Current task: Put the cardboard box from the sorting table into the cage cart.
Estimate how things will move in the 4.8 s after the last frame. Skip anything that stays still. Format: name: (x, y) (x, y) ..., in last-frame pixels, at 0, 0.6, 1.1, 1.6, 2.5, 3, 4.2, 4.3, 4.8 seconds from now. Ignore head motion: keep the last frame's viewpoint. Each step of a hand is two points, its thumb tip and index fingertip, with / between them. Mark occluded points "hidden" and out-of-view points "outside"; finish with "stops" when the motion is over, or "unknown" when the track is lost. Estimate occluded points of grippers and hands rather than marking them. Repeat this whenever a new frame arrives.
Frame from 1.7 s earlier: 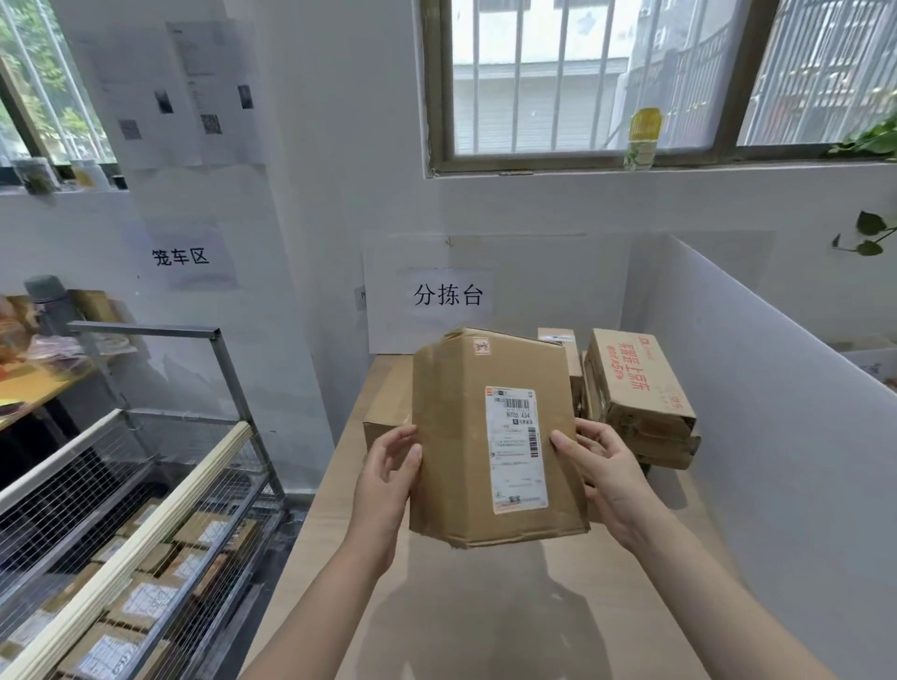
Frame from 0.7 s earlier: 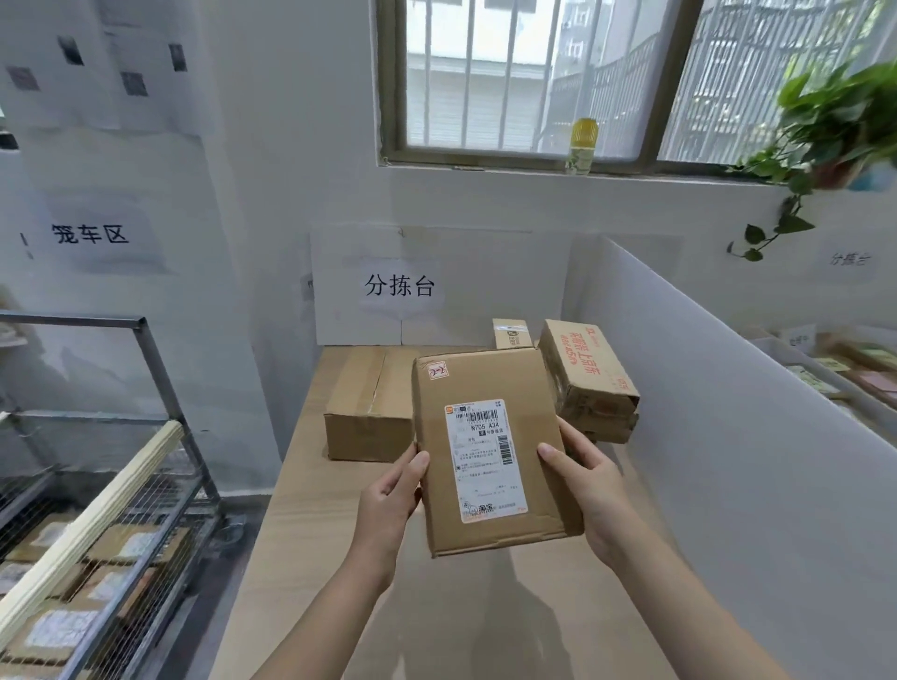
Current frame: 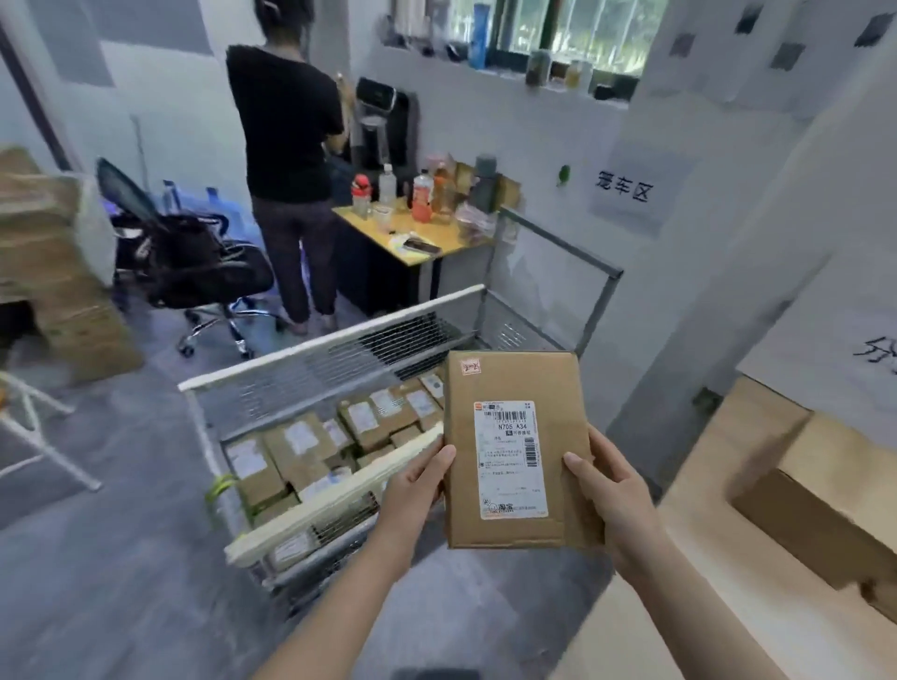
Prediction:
flat cardboard box with white label and small pink sticker: (519, 449) (387, 363) (342, 319) (337, 316) (352, 391) (345, 401) stops
left hand: (458, 448)/(458, 444) (340, 374)/(336, 376) (304, 327)/(301, 338) (304, 330)/(307, 336) (327, 395)/(329, 402) (325, 408)/(328, 408) (311, 301)/(317, 297) (336, 281)/(342, 278) (455, 275)/(461, 258)
right hand: (566, 454)/(576, 422) (421, 360)/(427, 340) (374, 317)/(378, 297) (361, 311)/(366, 300) (369, 390)/(367, 382) (363, 398)/(360, 388) (356, 316)/(362, 311) (365, 303)/(373, 296) (486, 290)/(501, 285)

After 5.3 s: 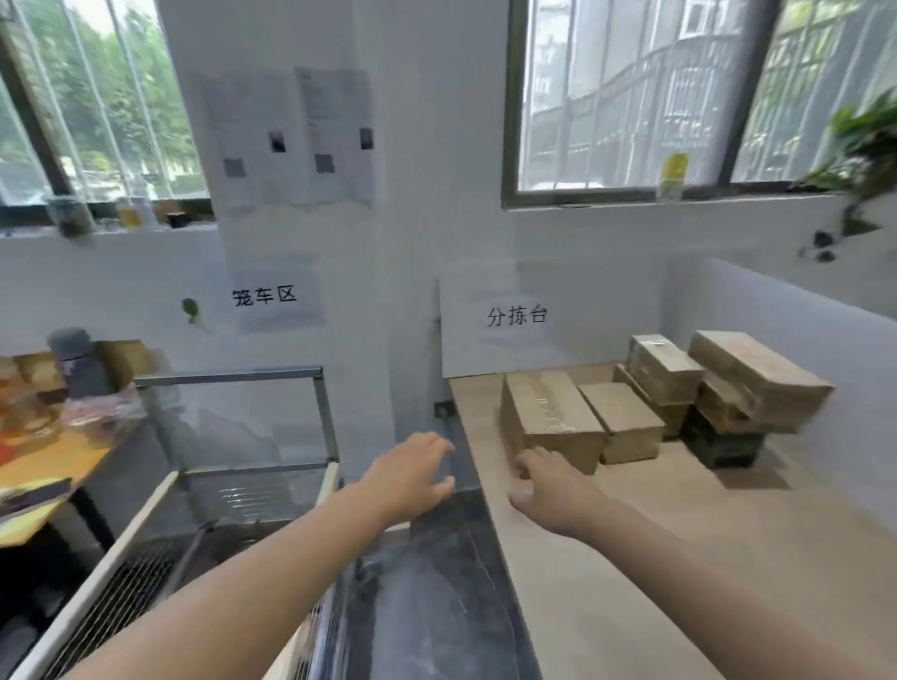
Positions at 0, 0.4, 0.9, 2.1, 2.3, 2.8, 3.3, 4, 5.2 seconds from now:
long cardboard box with red JD print: (757, 376) (757, 376) (757, 376) (757, 376) (757, 376) (757, 375) (757, 366) (828, 332) (802, 343)
left hand: (456, 474)/(453, 441) (599, 498)/(600, 464) (711, 480)/(694, 451) (857, 387)/(836, 378) (836, 380)/(816, 375) (781, 369)/(764, 368) (782, 351)/(774, 355) (884, 334)/(863, 317) (893, 368)/(852, 322)
right hand: (507, 487)/(514, 459) (679, 527)/(688, 497) (809, 475)/(814, 446) outside outside (814, 365)/(807, 368) (812, 359)/(797, 369) outside/(891, 340) outside/(882, 316)

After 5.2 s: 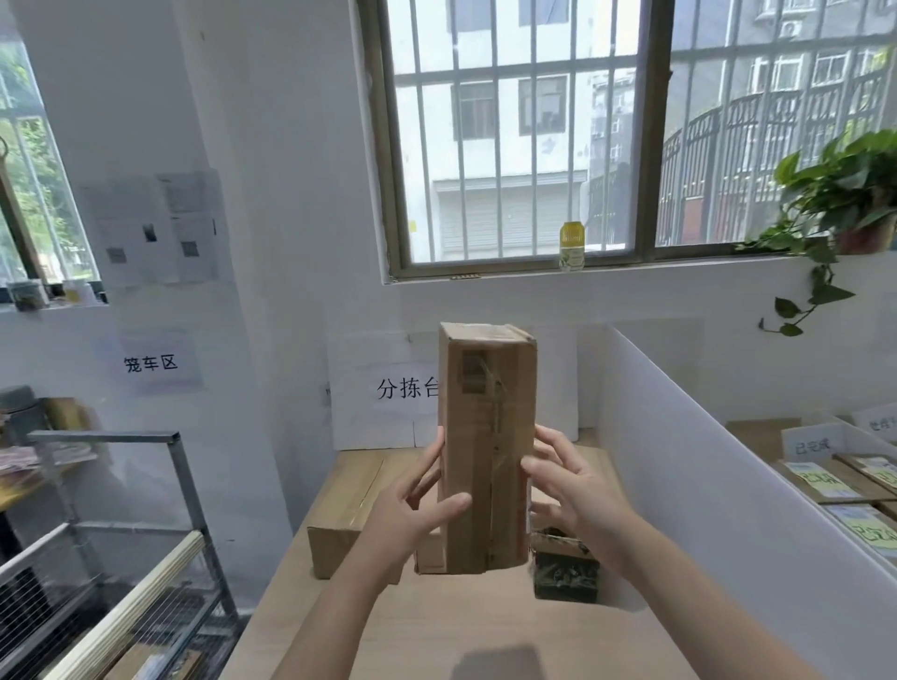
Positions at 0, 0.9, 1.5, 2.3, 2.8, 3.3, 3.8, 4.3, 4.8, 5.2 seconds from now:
long cardboard box with red JD print: (481, 449) (488, 449) (456, 510) outside outside outside outside outside outside outside
left hand: (474, 497)/(448, 432) (451, 501)/(443, 457) (400, 513)/(400, 496) outside outside unknown
right hand: (516, 456)/(517, 424) (504, 487)/(522, 449) (479, 509)/(484, 491) outside outside outside outside outside outside outside

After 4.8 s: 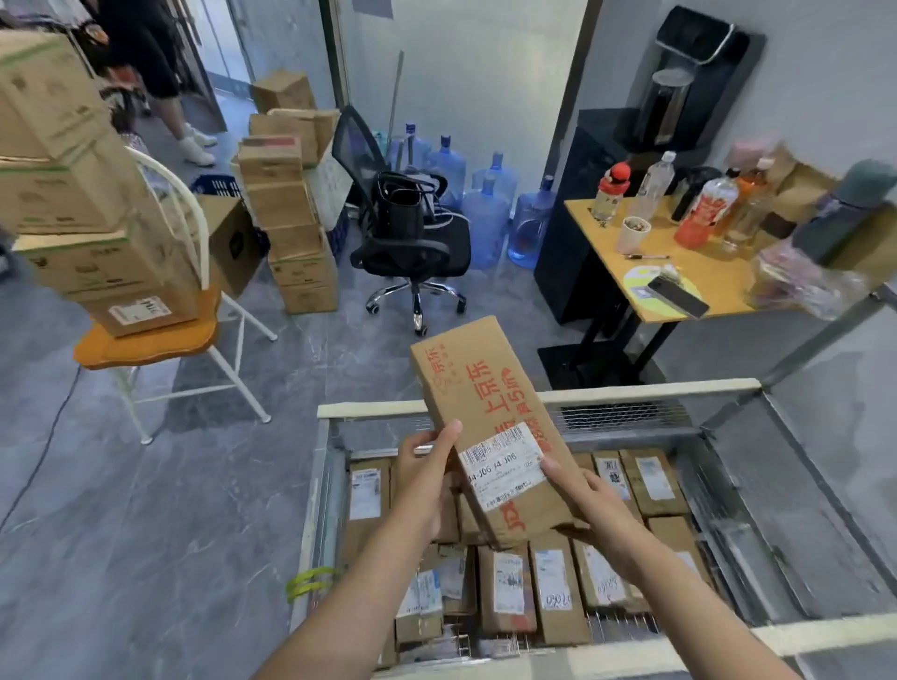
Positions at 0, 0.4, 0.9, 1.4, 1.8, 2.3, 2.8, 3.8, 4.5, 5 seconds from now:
long cardboard box with red JD print: (495, 430) (535, 479) (530, 578) (505, 567) (498, 568) (498, 578) (504, 588) stops
left hand: (462, 427)/(445, 435) (481, 455)/(466, 458) (459, 557)/(459, 567) (450, 566)/(451, 569) (447, 571)/(449, 574) (452, 576)/(455, 575) (471, 556)/(476, 556) (445, 311)/(432, 284) outside unknown
right hand: (540, 469)/(548, 472) (595, 483)/(584, 465) (576, 567)/(576, 552) (540, 548)/(545, 548) (530, 544)/(534, 544) (539, 563)/(536, 551) (548, 552)/(554, 537) (524, 331)/(524, 286) outside unknown

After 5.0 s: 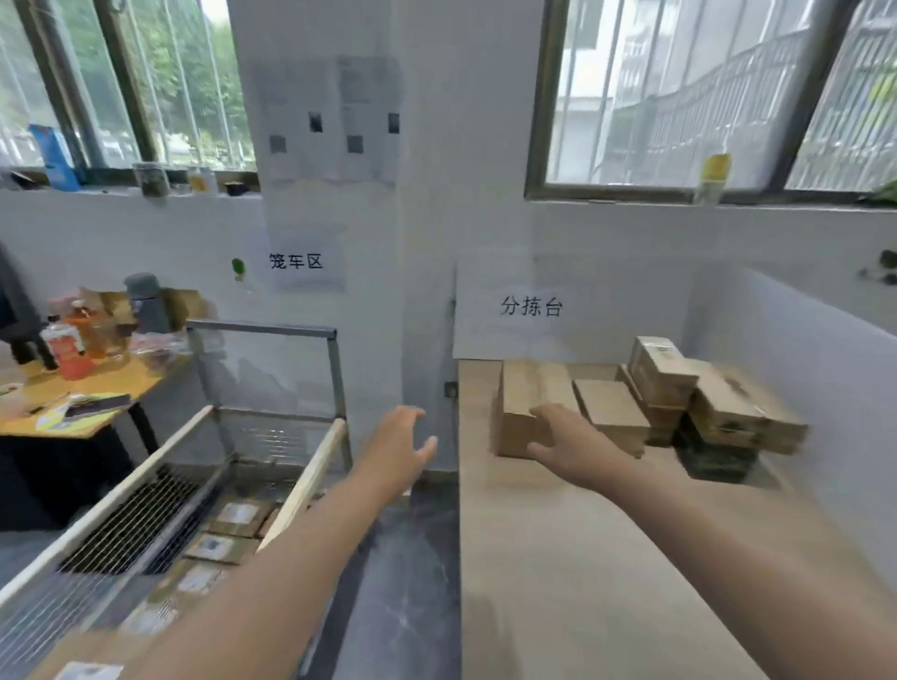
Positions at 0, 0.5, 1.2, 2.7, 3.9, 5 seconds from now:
large taped cardboard box with red food-carton lettering: (535, 400) (535, 400) (535, 400) (536, 444) (688, 386) (690, 370)
left hand: (433, 436)/(420, 411) (585, 444)/(568, 417) (563, 391)/(553, 382) (519, 435)/(517, 445) (755, 419)/(717, 415) (719, 407)/(716, 385)
right hand: (529, 442)/(531, 410) (703, 458)/(698, 417) (639, 399)/(637, 380) (568, 426)/(570, 430) (842, 362)/(782, 366) (791, 401)/(817, 406)

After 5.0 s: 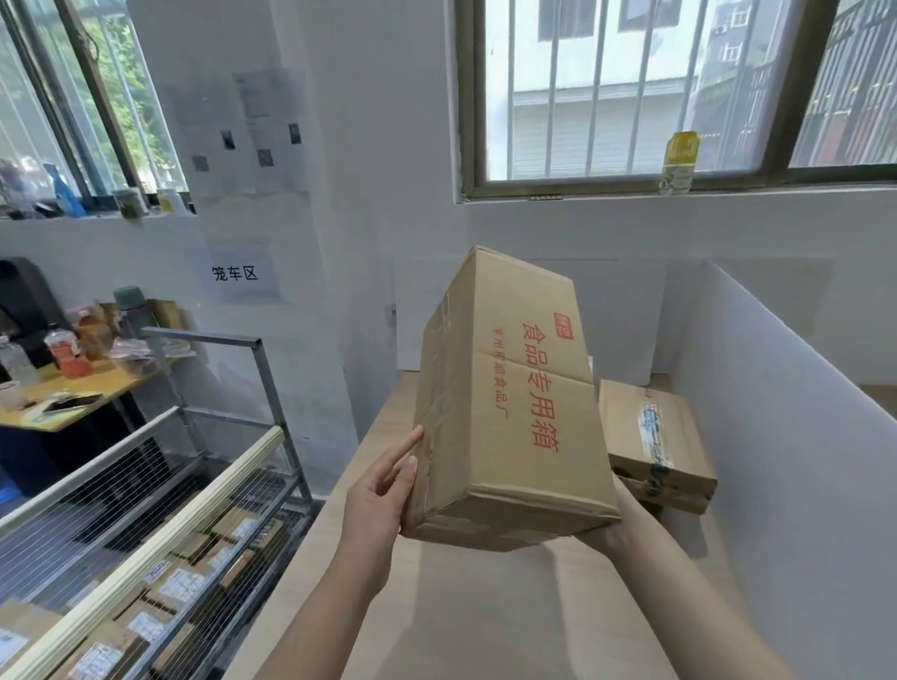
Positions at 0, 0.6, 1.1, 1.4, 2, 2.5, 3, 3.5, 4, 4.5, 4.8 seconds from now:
large taped cardboard box with red food-carton lettering: (507, 401) (495, 426) (455, 440) (448, 452) (436, 493) (451, 456) (438, 502) (432, 488) (438, 476) (435, 448) (435, 447)
left hand: (417, 457)/(423, 429) (422, 442)/(438, 430) (384, 474)/(403, 461) (373, 461)/(378, 438) (366, 495)/(378, 453) (369, 489)/(382, 458) (373, 468)/(380, 482) (366, 459)/(385, 459) (357, 464)/(391, 467) (391, 488)/(396, 481) (381, 486)/(392, 474)
right hand: (547, 454)/(544, 466) (538, 476)/(519, 483) (498, 453)/(489, 448) (492, 444)/(480, 429) (481, 490)/(477, 460) (490, 455)/(483, 434) (482, 455)/(472, 461) (485, 451)/(468, 453) (492, 471)/(480, 441) (488, 465)/(486, 436) (492, 489)/(475, 471)

